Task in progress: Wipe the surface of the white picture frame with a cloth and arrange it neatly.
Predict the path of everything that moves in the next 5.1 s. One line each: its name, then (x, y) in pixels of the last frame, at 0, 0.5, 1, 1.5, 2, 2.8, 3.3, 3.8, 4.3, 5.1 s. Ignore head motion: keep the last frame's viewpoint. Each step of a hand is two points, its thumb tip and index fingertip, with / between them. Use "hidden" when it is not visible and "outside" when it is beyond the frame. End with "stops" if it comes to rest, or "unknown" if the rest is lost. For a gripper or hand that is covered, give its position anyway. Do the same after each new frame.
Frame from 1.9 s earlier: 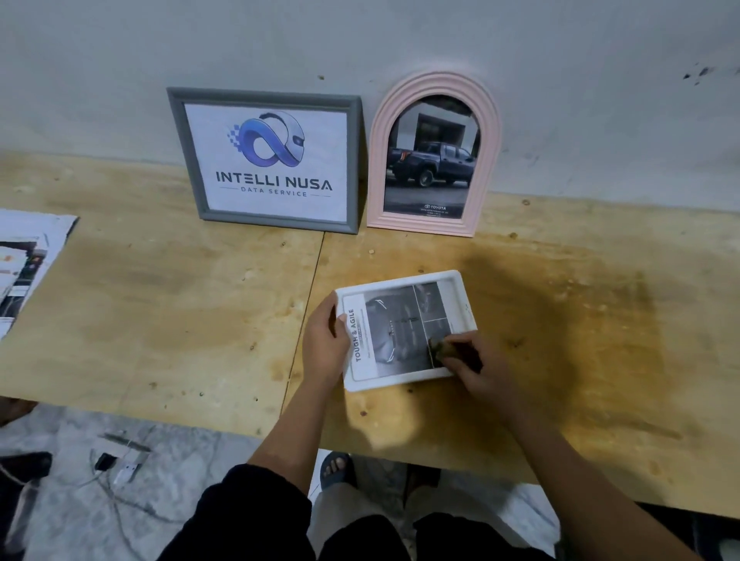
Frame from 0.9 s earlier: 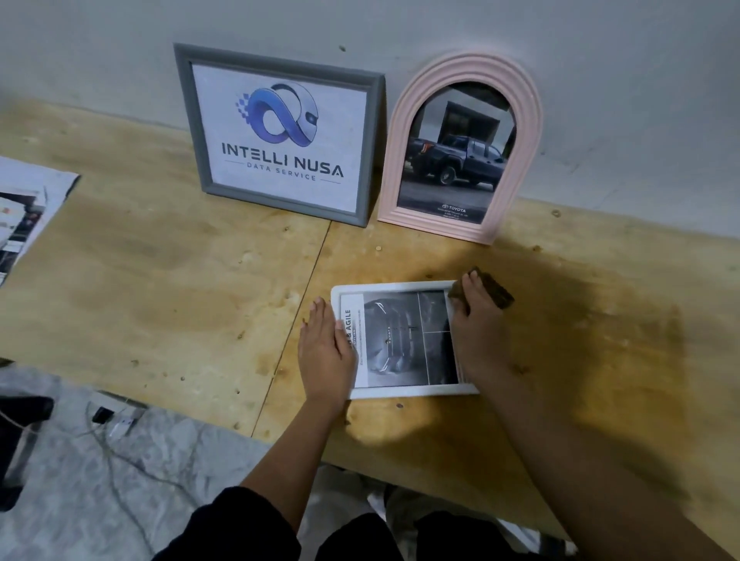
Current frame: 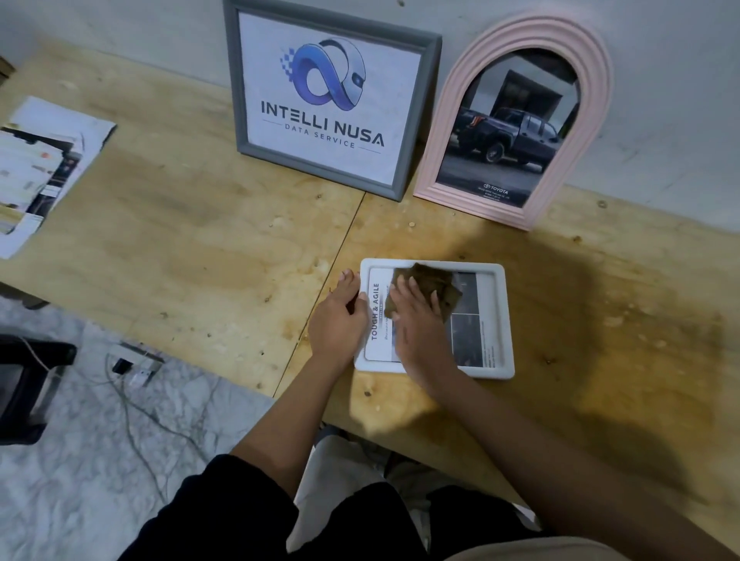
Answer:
white picture frame: (435, 318) (431, 323) (426, 322) (426, 318) (428, 317) (425, 322) (423, 324) (425, 326) (471, 243) (637, 290)
brown cloth: (423, 295) (393, 319) (389, 339) (470, 325) (462, 305) (423, 350) (594, 339) (596, 347) stops
left hand: (358, 292)/(357, 268) (361, 293)/(358, 272) (363, 296)/(358, 274) (362, 297)/(357, 270) (363, 297)/(358, 271) (366, 295)/(363, 273) (363, 308)/(360, 288) (362, 329)/(362, 309) (397, 231)/(427, 227) (698, 149)/(707, 208)
right hand: (397, 311)/(391, 281) (383, 350)/(367, 334) (385, 365)/(365, 359) (465, 343)/(448, 318) (435, 320)/(433, 286) (449, 330)/(434, 320) (586, 345)/(596, 319) (494, 352)/(515, 336) (515, 308)/(524, 285) outside

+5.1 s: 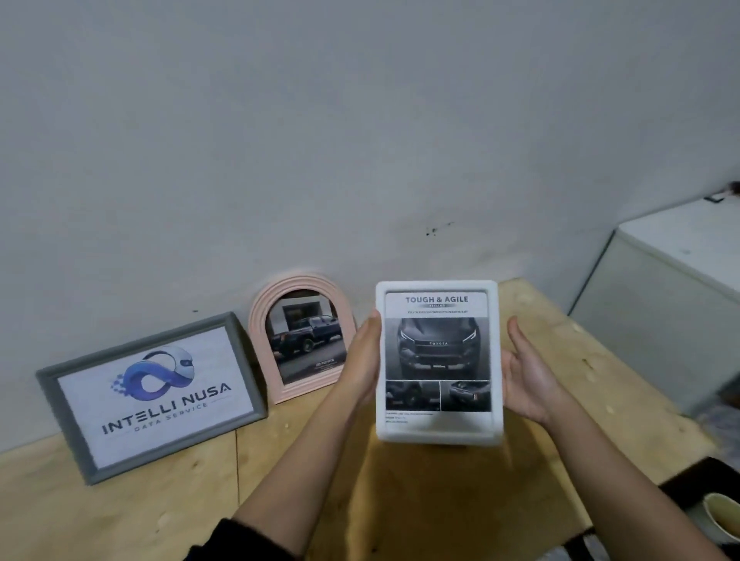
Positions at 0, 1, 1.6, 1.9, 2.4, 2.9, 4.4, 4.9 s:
white picture frame: (439, 361) (484, 322) (491, 311) stops
brown cloth: (452, 409) (452, 409) (455, 401) (386, 429) (325, 496) (360, 554) (180, 546) (172, 539)
left hand: (377, 310)/(404, 324) (447, 291)/(459, 303) (243, 503)/(229, 501) outside/(200, 532) outside/(176, 556) outside (131, 524)/(197, 500) (143, 520)/(193, 497)
right hand: (507, 317)/(453, 336) (520, 301)/(506, 311) (423, 411)/(438, 378) (350, 427)/(382, 406) (297, 518)/(310, 475) (319, 548)/(355, 517) (196, 534)/(192, 551) (206, 513)/(194, 528)

